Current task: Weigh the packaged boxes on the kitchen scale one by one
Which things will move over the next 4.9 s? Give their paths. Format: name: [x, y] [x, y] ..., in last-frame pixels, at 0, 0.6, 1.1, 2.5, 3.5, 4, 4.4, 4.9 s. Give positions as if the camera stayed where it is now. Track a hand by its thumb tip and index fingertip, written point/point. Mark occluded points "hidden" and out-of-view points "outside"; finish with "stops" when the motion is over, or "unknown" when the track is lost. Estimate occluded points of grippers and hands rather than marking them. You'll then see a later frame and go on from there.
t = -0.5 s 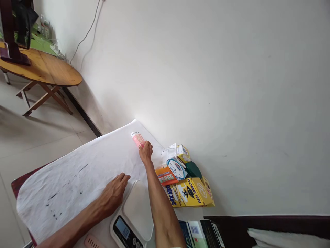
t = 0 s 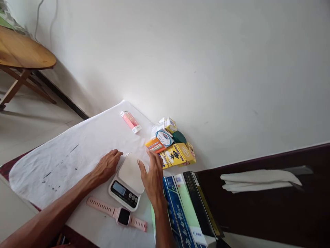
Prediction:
light green toothpaste box: [153, 219] [164, 200] [139, 172] [134, 115] [133, 112] [132, 114] stops
black and gold toothpaste box: [201, 205] [201, 205] [201, 205] [201, 205] [201, 205] [197, 191] [206, 202] [138, 171]
right hand: [141, 160]/[146, 150] [159, 208]/[171, 200] [138, 180]/[149, 167] [132, 123]/[138, 117] [132, 121]/[139, 113] [189, 184]/[201, 178] [212, 216]/[220, 207] [143, 181]/[147, 169]

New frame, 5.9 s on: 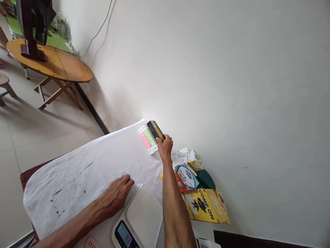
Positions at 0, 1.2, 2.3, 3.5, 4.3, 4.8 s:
light green toothpaste box: hidden outside [149, 212] [144, 143] stops
blue toothpaste box: outside outside outside outside outside [151, 221]
left hand: [124, 188]/[132, 193] [129, 188]/[133, 185] [127, 187]/[133, 188] [126, 187]/[133, 190] [129, 189]/[134, 187] [126, 187]/[133, 185]
right hand: [158, 138]/[161, 134] outside [153, 232]/[163, 215] [144, 149]/[151, 142] outside [153, 242]/[164, 226]

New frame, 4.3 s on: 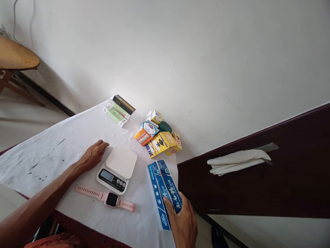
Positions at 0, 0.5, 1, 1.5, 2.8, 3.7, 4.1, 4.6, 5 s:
blue toothpaste box: [170, 186] [124, 161] [126, 152] [113, 108] [116, 113] stops
blue toothpaste box: [158, 196] [158, 196] [158, 196] [158, 196] [158, 186] [127, 160] [120, 121] [119, 105] [120, 106]
left hand: [105, 149]/[110, 147] [102, 148]/[109, 147] [101, 150]/[110, 148] [100, 151]/[109, 149] [108, 152]/[113, 151] [103, 149]/[110, 142] stops
right hand: [167, 195]/[178, 192] [129, 171]/[136, 161] [133, 163]/[139, 155] [119, 115]/[124, 112] [156, 195]/[166, 191] [134, 172]/[140, 163] [126, 133]/[132, 126] [124, 110]/[127, 108] [129, 120]/[142, 112]

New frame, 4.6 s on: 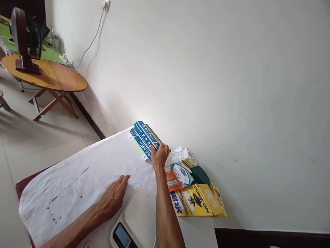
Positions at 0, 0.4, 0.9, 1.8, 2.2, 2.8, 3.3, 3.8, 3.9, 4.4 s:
white and blue soap box: [183, 174] [181, 172] [179, 169] [139, 220] [142, 214] [152, 130] stops
right hand: [152, 144]/[156, 141] [161, 164]/[179, 157] [174, 171]/[186, 170] [138, 233]/[144, 209] [149, 227]/[150, 206] [153, 131]/[158, 132] [155, 149]/[164, 143] [200, 198]/[221, 197] [200, 198]/[222, 198] [194, 198]/[223, 207]

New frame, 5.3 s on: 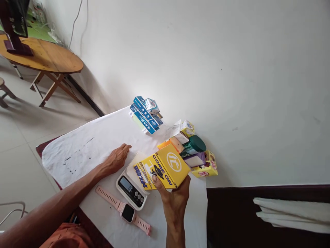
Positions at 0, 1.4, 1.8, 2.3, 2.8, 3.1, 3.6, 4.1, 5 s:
yellow COME ON box: [162, 169] hidden [132, 113] stops
orange box: [171, 144] [171, 144] [171, 145] [169, 149] [159, 174] [154, 173] [163, 159] [142, 127] [142, 128]
left hand: [126, 152]/[132, 149] [126, 152]/[133, 149] [128, 152]/[133, 150] [127, 152]/[133, 150] [128, 157]/[133, 156] [129, 162]/[130, 168] [137, 166]/[138, 171] [138, 165]/[140, 169] [140, 165]/[141, 167]

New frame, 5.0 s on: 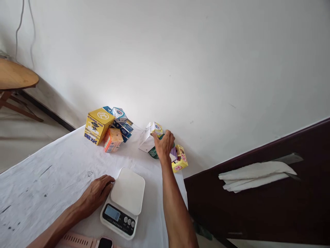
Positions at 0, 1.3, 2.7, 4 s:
white and yellow soap box: [157, 130] [134, 191] [106, 114] [106, 114]
white Super Meal box: [147, 139] [147, 139] [148, 138] [147, 184]
right hand: [154, 134]/[163, 132] [130, 198]/[139, 182] [148, 135]/[160, 134] [150, 208]/[166, 186]

